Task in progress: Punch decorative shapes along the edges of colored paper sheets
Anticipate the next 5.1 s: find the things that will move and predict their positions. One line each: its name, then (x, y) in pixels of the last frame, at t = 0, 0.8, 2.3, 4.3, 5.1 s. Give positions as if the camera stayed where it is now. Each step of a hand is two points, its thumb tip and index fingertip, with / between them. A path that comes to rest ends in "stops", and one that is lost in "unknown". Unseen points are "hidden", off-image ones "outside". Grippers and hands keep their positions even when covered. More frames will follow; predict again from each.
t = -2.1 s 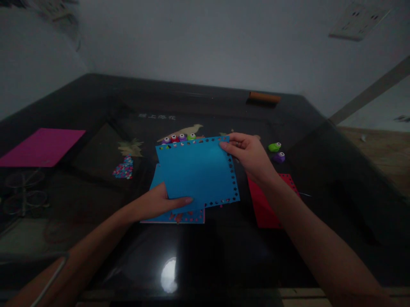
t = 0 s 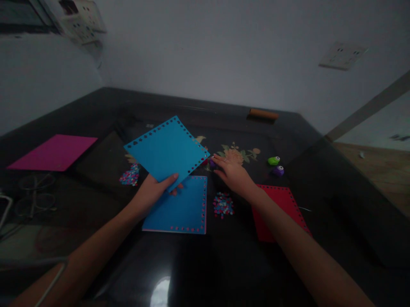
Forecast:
blue paper sheet with punched edges: (168, 153) (141, 144) (207, 166) (212, 171) (211, 175)
purple craft punch: (213, 164) (215, 166) (240, 195) (235, 207) (235, 204)
left hand: (181, 175)/(178, 182) (167, 163)/(163, 165) (220, 193)/(216, 202) (221, 204)/(214, 212) (221, 208)/(220, 216)
right hand: (216, 170)/(210, 159) (212, 174)/(211, 158) (238, 207)/(234, 189) (233, 212)/(231, 203) (232, 212)/(231, 201)

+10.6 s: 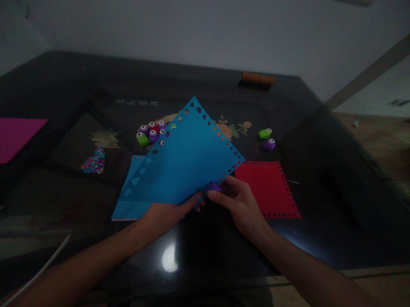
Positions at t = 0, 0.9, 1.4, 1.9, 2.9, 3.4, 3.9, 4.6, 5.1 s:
blue paper sheet with punched edges: (184, 156) (181, 156) (180, 155) (180, 154) (177, 151) (175, 154) (180, 159) (185, 165) (200, 173)
purple craft punch: (213, 189) (212, 188) (211, 188) (211, 187) (204, 186) (196, 175) (208, 190) (218, 185) (226, 202)
left hand: (200, 194)/(198, 203) (200, 191)/(197, 205) (201, 190)/(198, 204) (200, 189)/(196, 204) (200, 183)/(193, 194) (191, 169)/(189, 182) unknown
right hand: (207, 195)/(209, 187) (206, 194)/(208, 186) (205, 196)/(206, 185) (204, 193)/(205, 181) (203, 201)/(202, 183) (215, 185)/(208, 182) (202, 201)/(205, 183) (218, 194)/(215, 181) (228, 207)/(224, 199)

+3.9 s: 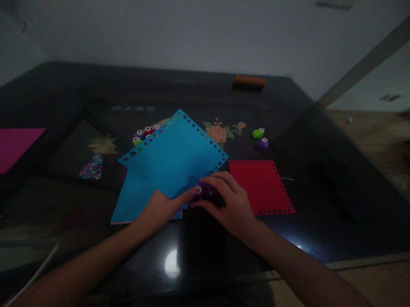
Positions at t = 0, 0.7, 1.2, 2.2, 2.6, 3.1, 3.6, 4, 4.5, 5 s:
blue paper sheet with punched edges: (175, 161) (180, 166) (195, 174) (199, 183) (201, 190) (203, 187) (212, 192) (204, 189) (192, 165) (187, 160)
purple craft punch: (203, 189) (211, 187) (219, 204) (215, 205) (215, 208) (215, 207) (216, 209) (216, 210) (223, 197) (227, 194)
right hand: (197, 200)/(200, 182) (213, 193)/(209, 180) (224, 205)/(219, 198) (220, 208)/(214, 201) (220, 210)/(214, 204) (219, 210)/(216, 201) (218, 210)/(218, 207) (218, 209)/(216, 207) (225, 201)/(223, 193) (226, 198)/(224, 189)

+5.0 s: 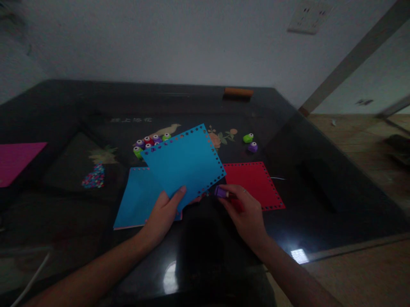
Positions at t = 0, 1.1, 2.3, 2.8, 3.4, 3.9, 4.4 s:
blue paper sheet with punched edges: (184, 165) (192, 165) (205, 176) (214, 176) (254, 184) (257, 181) (255, 184)
purple craft punch: (221, 192) (241, 132) (244, 137) stops
left hand: (186, 185)/(188, 183) (188, 183)/(189, 190) (199, 191)/(194, 199) (208, 190)/(205, 187) (232, 183)/(231, 171) (224, 191)/(231, 180) (228, 197)/(233, 184)
right hand: (222, 198)/(219, 189) (238, 134)/(239, 131) (248, 147)/(248, 137) (257, 160)/(254, 155) (275, 174)/(273, 170) (271, 171)/(270, 164) (269, 174)/(268, 166)

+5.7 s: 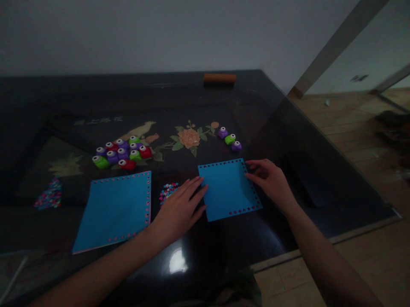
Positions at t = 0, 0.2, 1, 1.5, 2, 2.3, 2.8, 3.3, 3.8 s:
left hand: (204, 205)/(208, 188) (204, 206)/(208, 188) (204, 205)/(208, 187) (203, 204)/(211, 190) (204, 205)/(211, 190) (203, 205)/(210, 190) (203, 205)/(211, 190) (194, 197)/(203, 181) (99, 184)/(110, 176)
right hand: (246, 173)/(245, 164) (246, 174)/(244, 167) (246, 176)/(244, 168) (247, 175)/(244, 166) (247, 174)/(245, 168) (248, 174)/(246, 168) (248, 174)/(245, 168) (248, 173)/(246, 167) (253, 164)/(252, 162)

